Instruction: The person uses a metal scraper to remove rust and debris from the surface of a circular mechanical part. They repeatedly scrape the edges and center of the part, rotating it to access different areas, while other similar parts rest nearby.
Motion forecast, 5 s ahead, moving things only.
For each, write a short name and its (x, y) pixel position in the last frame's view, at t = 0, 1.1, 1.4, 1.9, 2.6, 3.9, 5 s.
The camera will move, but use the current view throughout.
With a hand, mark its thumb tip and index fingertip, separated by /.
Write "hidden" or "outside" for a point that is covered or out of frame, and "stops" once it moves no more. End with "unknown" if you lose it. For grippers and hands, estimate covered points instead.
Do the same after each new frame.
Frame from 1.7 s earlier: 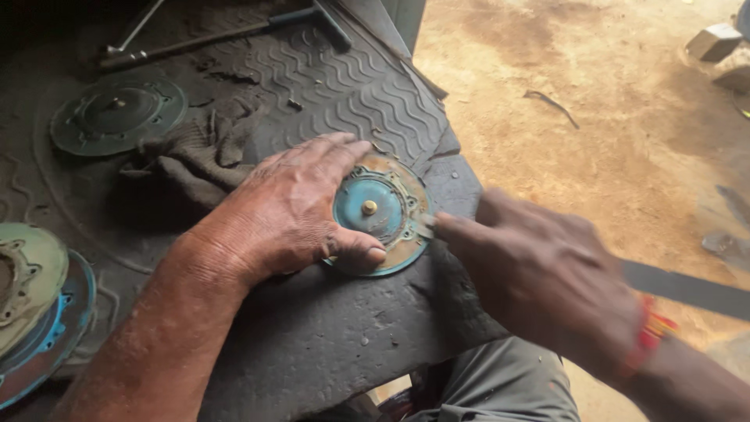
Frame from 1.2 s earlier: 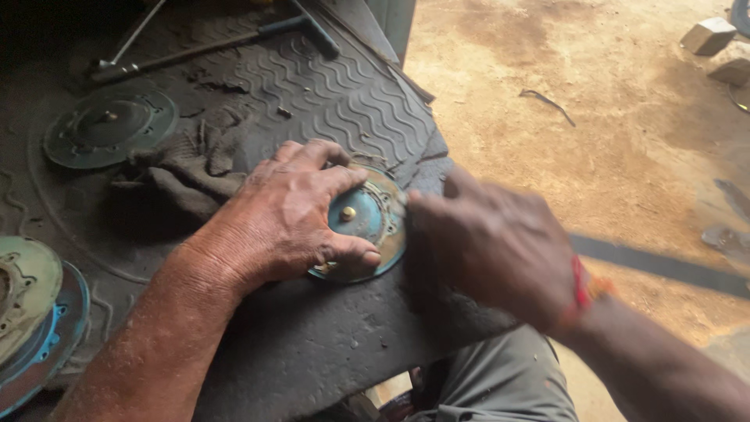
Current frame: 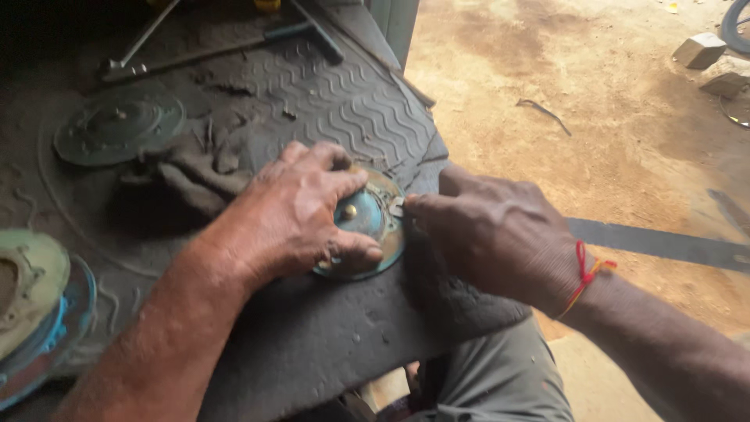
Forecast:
hacksaw blade scraper: (586, 231) (592, 233) (591, 226) (599, 256) (597, 259) (587, 254) (566, 226)
right hand: (433, 222)/(403, 207) (435, 225)/(408, 216) (431, 212)/(418, 206) (438, 233)/(417, 215) (441, 253)/(412, 215) (448, 244)/(426, 218) (417, 204)/(406, 196)

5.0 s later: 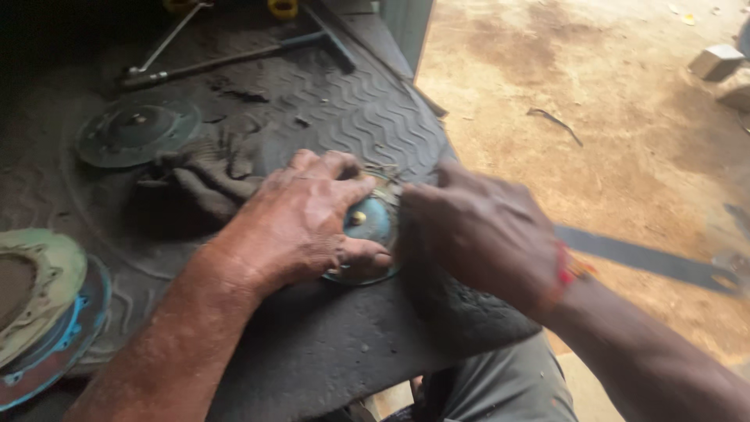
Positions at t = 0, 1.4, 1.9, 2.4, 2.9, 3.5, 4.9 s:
hacksaw blade scraper: (574, 240) (604, 237) (610, 251) (587, 233) (582, 231) (610, 235) (519, 184)
left hand: (391, 268)/(377, 179) (384, 266)/(374, 177) (387, 266)/(381, 176) (391, 271)/(375, 182) (393, 276)/(377, 178) (390, 265)/(371, 180) (365, 264)/(333, 127)
right hand: (425, 215)/(414, 208) (439, 206)/(418, 187) (449, 217)/(429, 198) (434, 211)/(410, 190) (430, 212)/(412, 200) (451, 199)/(425, 188) (367, 187)/(364, 179)

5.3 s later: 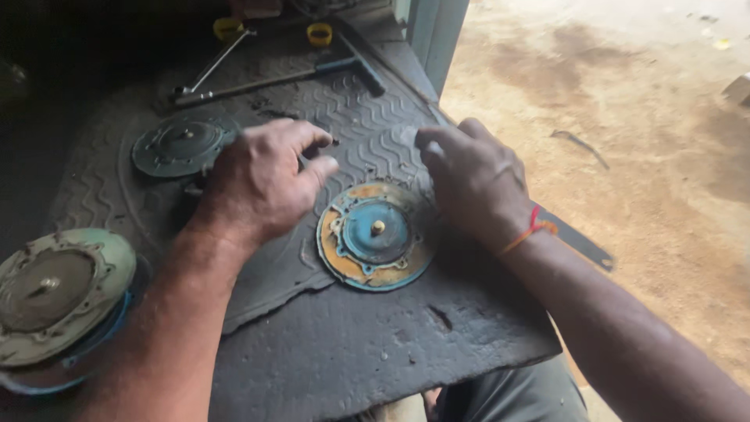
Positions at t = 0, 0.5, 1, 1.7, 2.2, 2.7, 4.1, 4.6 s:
rusty blue metal disc: (377, 234) (373, 232) (358, 143) (410, 124) (323, 100) (354, 105) (407, 202) (412, 201)
hacksaw blade scraper: (551, 224) (554, 232) (552, 221) (521, 187) (545, 223) (470, 86) (541, 267) (537, 271)
left hand: (334, 162)/(324, 141) (371, 213)/(366, 215) (337, 149)/(348, 149) (374, 127)/(384, 121) (312, 111)/(312, 120) (335, 113)/(340, 121) (391, 242)/(394, 232) (397, 229)/(388, 208)
right hand: (424, 159)/(417, 151) (424, 149)/(420, 141) (420, 151)/(415, 145) (394, 183)/(386, 165) (426, 131)/(426, 123) (467, 109)/(480, 83) (470, 249)/(470, 211) (462, 251)/(462, 215)

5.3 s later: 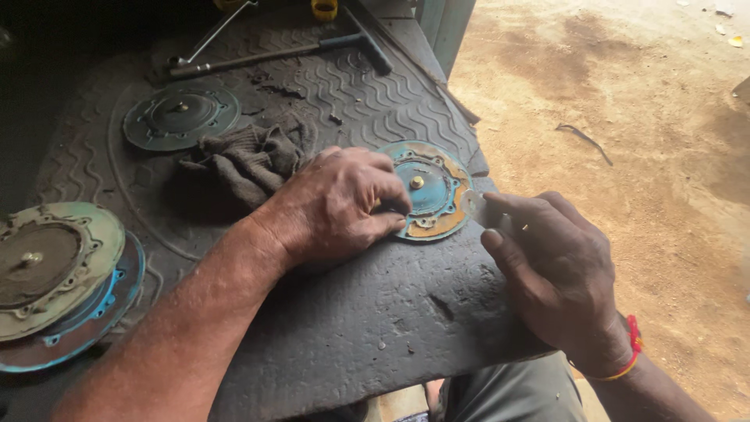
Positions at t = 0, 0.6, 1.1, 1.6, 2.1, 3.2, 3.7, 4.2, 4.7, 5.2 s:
rusty blue metal disc: (420, 191) (422, 191) (402, 188) (404, 185) (406, 194) (403, 201) (411, 211) stops
hacksaw blade scraper: (492, 218) (495, 205) (494, 198) (497, 197) (495, 197) (492, 197) (650, 290) (634, 261) (640, 270) (643, 254)
left hand: (399, 221)/(403, 210) (405, 218)/(395, 200) (410, 194)/(387, 170) (404, 177)/(395, 172) (402, 186)/(395, 181) (397, 194)/(394, 182) (422, 220)/(402, 187) (428, 237)/(408, 183) stops
right hand: (488, 233)/(490, 199) (493, 228)/(496, 197) (499, 227)/(502, 196) (501, 227)/(506, 198) (500, 224)/(505, 195) (496, 225)/(502, 195) (499, 235)/(485, 212) (483, 243)/(461, 211) (471, 220)/(451, 192) (482, 228)/(454, 204)

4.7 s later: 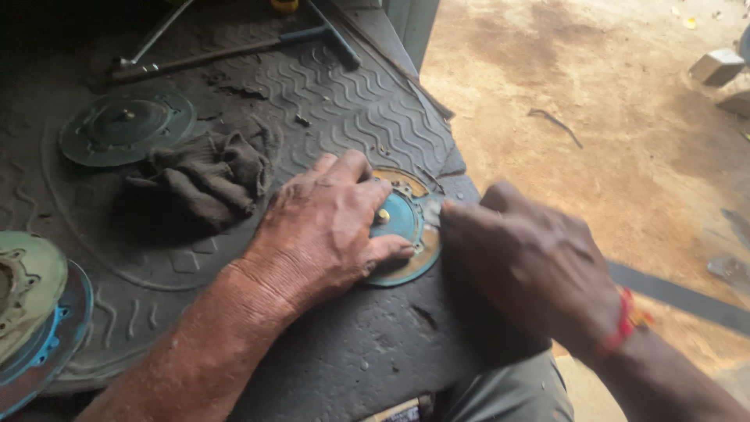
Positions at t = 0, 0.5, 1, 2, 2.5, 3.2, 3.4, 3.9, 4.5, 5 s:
hacksaw blade scraper: (623, 275) (625, 258) (612, 298) (615, 313) (611, 294) (604, 281) (613, 275) (605, 257) (600, 246) (612, 250)
left hand: (404, 248)/(381, 194) (403, 244)/(380, 193) (400, 250)/(379, 190) (391, 247)/(377, 177) (371, 251)/(375, 181) (379, 247)/(380, 182) (396, 237)/(377, 190) (408, 233)/(392, 195) (405, 231)/(397, 188) (404, 234)/(394, 195)
right hand: (449, 227)/(427, 198) (461, 235)/(431, 210) (455, 265)/(437, 235) (447, 273)/(420, 240) (448, 247)/(437, 219) (445, 251)/(433, 233) (457, 224)/(447, 206) (461, 227)/(442, 208) (452, 215)/(437, 208) (446, 212)/(436, 204)

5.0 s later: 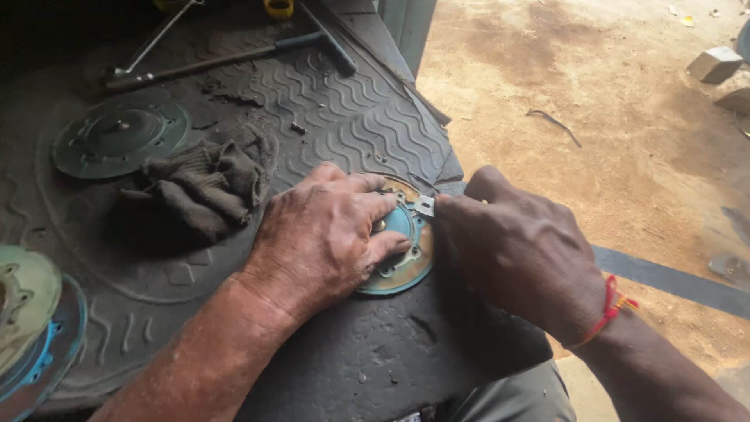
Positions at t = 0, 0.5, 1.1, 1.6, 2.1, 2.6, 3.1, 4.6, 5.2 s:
rusty blue metal disc: (386, 233) (385, 235) (385, 238) (386, 249) (385, 244) (384, 244) (379, 239) (371, 237) (371, 239)
hacksaw blade scraper: (609, 259) (610, 259) (601, 281) (597, 279) (607, 281) (603, 258) (599, 235) (588, 269) (585, 269)
left hand: (400, 244)/(389, 204) (403, 245)/(393, 202) (406, 198)/(395, 187) (428, 201)/(409, 191) (412, 188)/(396, 179) (413, 188)/(399, 179) (400, 166)/(388, 163) (393, 252)/(351, 162) (385, 246)/(343, 185)
right hand: (441, 221)/(432, 213) (465, 242)/(447, 222) (448, 233)/(445, 224) (450, 242)/(442, 229) (460, 241)/(453, 229) (449, 213)/(451, 214) (442, 222)/(443, 212) (440, 215)/(435, 192) (436, 223)/(425, 200)

